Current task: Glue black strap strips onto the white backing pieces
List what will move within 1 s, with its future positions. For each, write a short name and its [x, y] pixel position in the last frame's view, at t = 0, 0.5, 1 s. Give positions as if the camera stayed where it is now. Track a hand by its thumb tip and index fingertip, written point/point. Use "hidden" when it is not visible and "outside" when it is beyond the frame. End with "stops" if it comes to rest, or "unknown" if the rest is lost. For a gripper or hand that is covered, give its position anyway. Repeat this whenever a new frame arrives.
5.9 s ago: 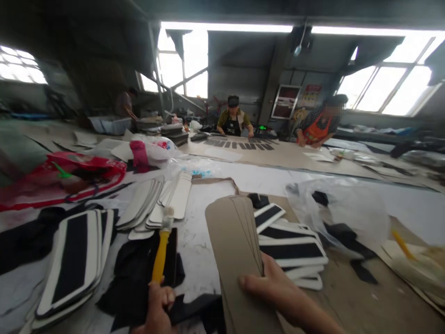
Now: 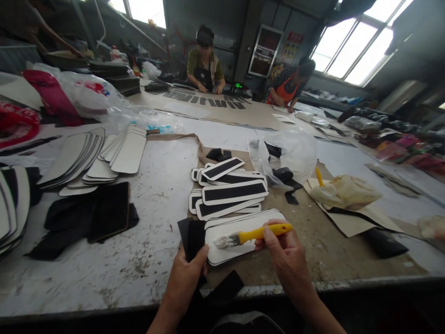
yellow-handled glue brush: [254, 235] [315, 229] [276, 251]
left hand: [208, 243]/[203, 254] [209, 245]/[201, 264] [210, 245]/[201, 265]
right hand: [267, 229]/[268, 226] [320, 229]/[323, 225] [286, 259]/[286, 246]

